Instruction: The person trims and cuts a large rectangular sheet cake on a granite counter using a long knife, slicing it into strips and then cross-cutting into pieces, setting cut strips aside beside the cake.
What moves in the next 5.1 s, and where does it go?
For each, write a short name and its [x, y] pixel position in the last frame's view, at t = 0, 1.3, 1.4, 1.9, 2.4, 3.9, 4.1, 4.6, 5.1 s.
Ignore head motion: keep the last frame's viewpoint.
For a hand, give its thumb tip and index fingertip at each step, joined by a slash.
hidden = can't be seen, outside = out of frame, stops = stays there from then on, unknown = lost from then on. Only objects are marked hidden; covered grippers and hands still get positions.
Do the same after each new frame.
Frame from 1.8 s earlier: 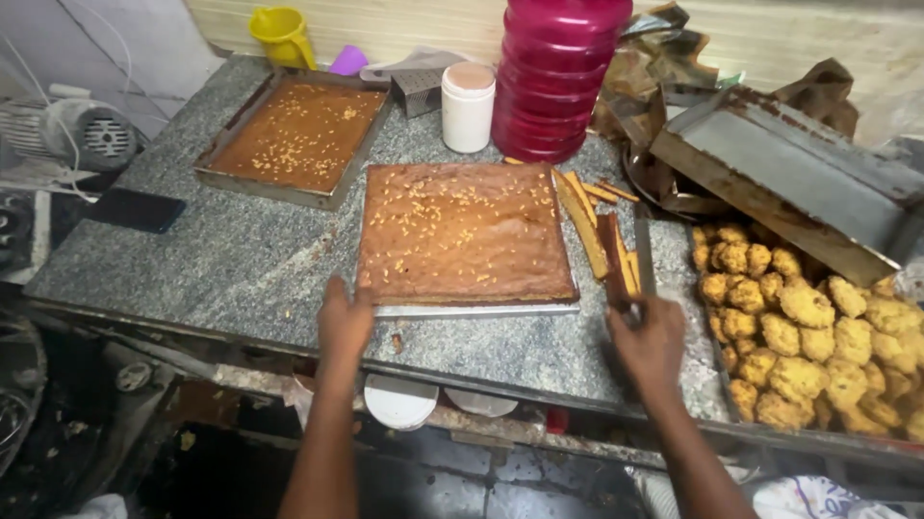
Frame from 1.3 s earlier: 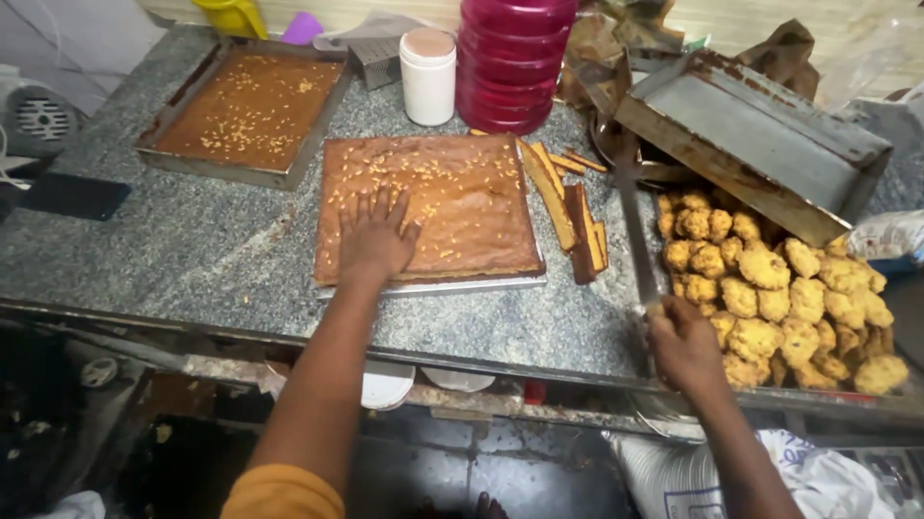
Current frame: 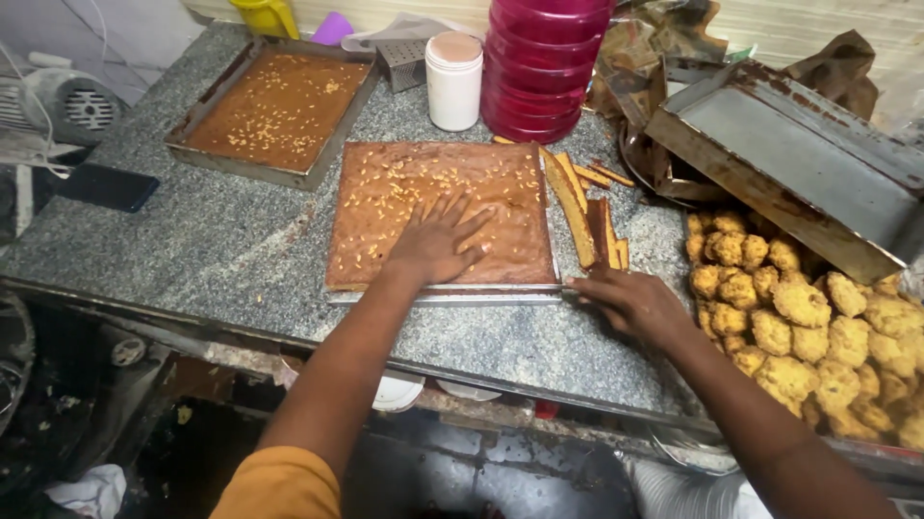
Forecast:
long knife with wooden handle: [517, 288] [521, 288] [523, 288] [537, 290] [527, 289] [535, 313] [568, 310] [603, 292] [634, 258]
left hand: [485, 250]/[493, 207] [489, 253]/[495, 210] [489, 251]/[496, 209] [491, 251]/[496, 208] [490, 251]/[493, 208] [491, 251]/[495, 209] [491, 250]/[494, 209] [390, 205]/[383, 174] [345, 209]/[339, 183]
right hand: [600, 306]/[570, 286] [589, 301]/[595, 289] [588, 301]/[593, 290] [602, 302]/[608, 293] [598, 304]/[605, 295] [591, 322]/[598, 311] [628, 321]/[627, 307] [601, 330]/[612, 290] [588, 232]/[604, 207]

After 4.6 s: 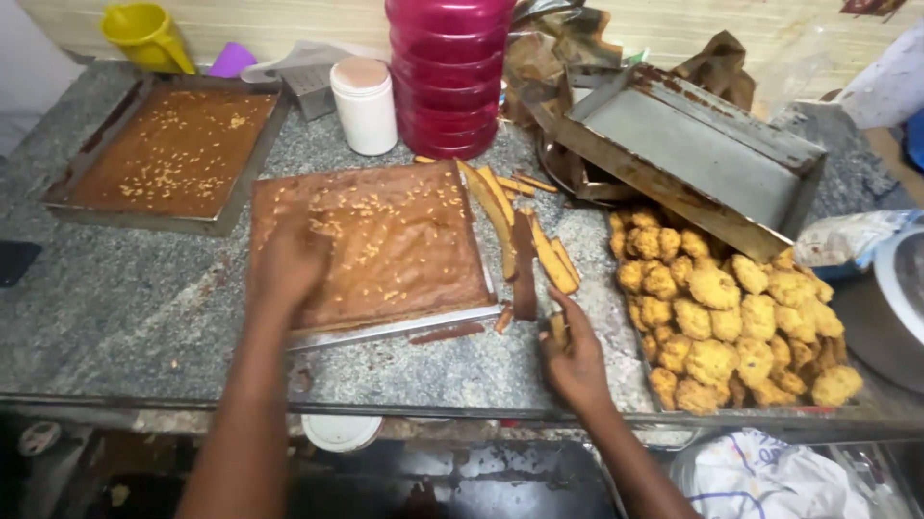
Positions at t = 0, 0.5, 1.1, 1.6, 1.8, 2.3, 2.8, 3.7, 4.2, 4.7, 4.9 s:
long knife with wooden handle: [546, 296] [571, 257] [571, 257] [571, 257] [571, 257] [574, 252] [556, 257] [492, 227] [496, 229] stops
left hand: [319, 238]/[308, 207] [272, 248]/[263, 221] [300, 237]/[273, 207] [295, 249]/[268, 218] [295, 246]/[262, 212] [477, 199]/[468, 154] stops
right hand: [547, 335]/[552, 294] [524, 239]/[536, 212] [493, 201]/[475, 198] [484, 206]/[478, 194] [493, 201]/[482, 192] [588, 301]/[598, 277] [561, 305]/[563, 281] [499, 270]/[503, 226] [507, 276]/[505, 232] [505, 285]/[508, 243] [507, 282]/[508, 240]

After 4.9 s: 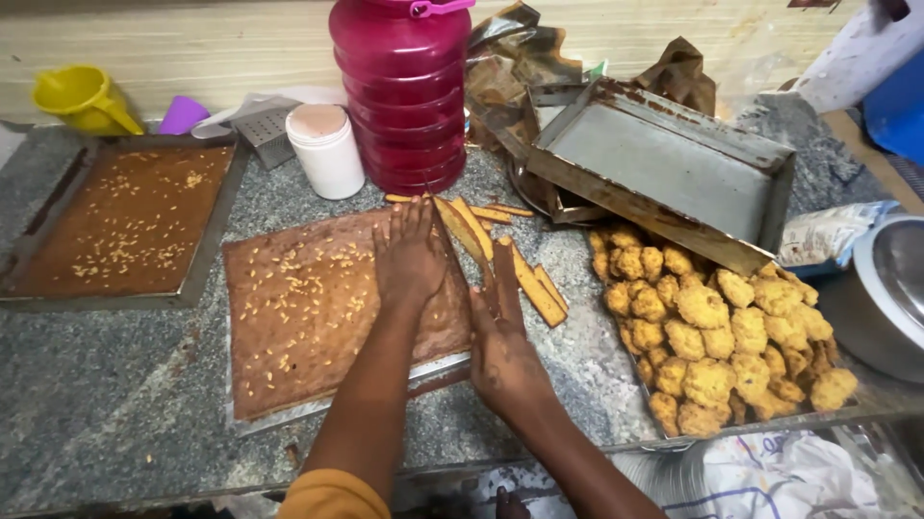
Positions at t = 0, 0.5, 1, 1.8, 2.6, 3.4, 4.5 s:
right hand: [479, 338]/[475, 292] [484, 356]/[478, 302] [476, 326]/[470, 283] [477, 325]/[470, 282] [480, 322]/[467, 276] [478, 334]/[471, 287] [479, 333]/[475, 291]

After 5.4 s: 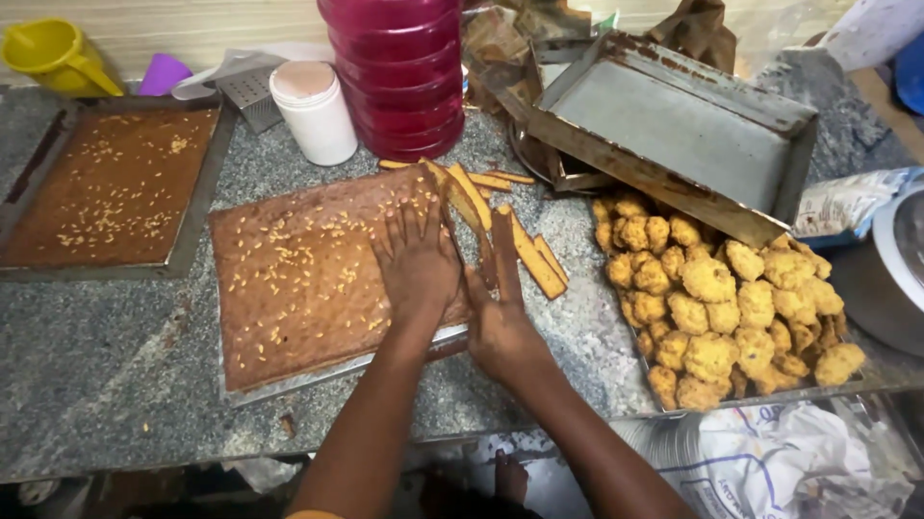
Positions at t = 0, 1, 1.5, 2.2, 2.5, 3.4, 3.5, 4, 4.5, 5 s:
long knife with wooden handle: [466, 267] [462, 271] [467, 280] [478, 303] [468, 291] [476, 304] [490, 326] [472, 291] [476, 301] [476, 307]
right hand: [478, 313]/[471, 270] [474, 321]/[466, 270] [477, 330]/[471, 284] [492, 360]/[487, 307] [481, 340]/[476, 290] [486, 357]/[485, 305] [497, 390]/[498, 337] [484, 350]/[482, 290] [482, 354]/[484, 301] [488, 364]/[488, 311]

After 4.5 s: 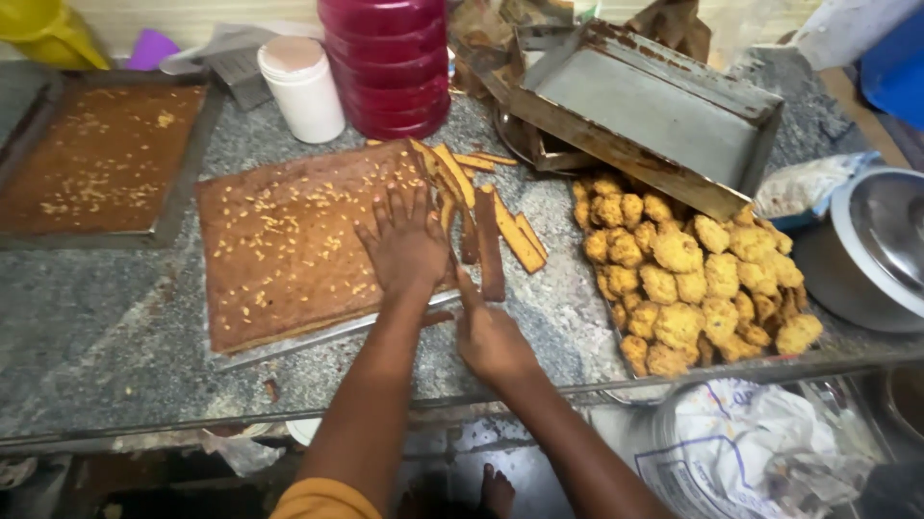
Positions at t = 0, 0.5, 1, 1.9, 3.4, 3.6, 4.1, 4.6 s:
long knife with wooden handle: [458, 267] [457, 271] [460, 278] [465, 273] [451, 265] [475, 256] [485, 208] [500, 223]
long golden cake strip: hidden [449, 217] [458, 244] [448, 211] [451, 190] stops
left hand: [431, 218]/[416, 184] [429, 220]/[414, 186] [433, 226]/[416, 187] [436, 220]/[419, 183] [434, 214]/[418, 181] [432, 217]/[416, 181] [309, 247]/[304, 224] [286, 352]/[172, 306]
right hand: [463, 317]/[466, 267] [468, 326]/[469, 277] [466, 333]/[467, 283] [467, 323]/[471, 278] [469, 322]/[469, 271] [480, 296]/[482, 256] [503, 291]/[512, 255] [406, 319]/[442, 221]

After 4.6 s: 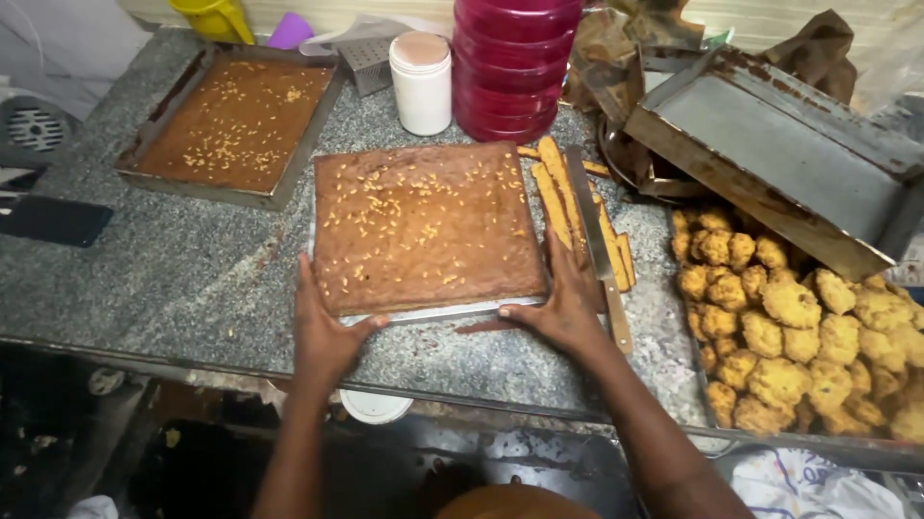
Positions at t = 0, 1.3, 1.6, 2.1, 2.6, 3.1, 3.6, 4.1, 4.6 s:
nut-topped sheet cake on a lined base: [427, 228] [431, 219] [426, 220] [430, 222] [406, 210] stops
long knife with wooden handle: [598, 248] [598, 248] [601, 237] [606, 223] [351, 241] [334, 251] [339, 250] [336, 257] [344, 255]
left hand: [391, 320]/[303, 257] [337, 294]/[333, 292] [316, 258]/[303, 252] [315, 208]/[308, 199] [314, 199]/[318, 199] [314, 198]/[320, 198] [314, 194]/[318, 197] [318, 207]/[308, 191] [319, 209]/[297, 193]
right hand: [503, 313]/[556, 226] [542, 257]/[545, 187] [613, 243]/[622, 226] [597, 249]/[602, 248] [338, 290]/[341, 256] [304, 300]/[307, 248] [314, 312]/[309, 250] [309, 318]/[305, 258] [312, 312]/[316, 254]

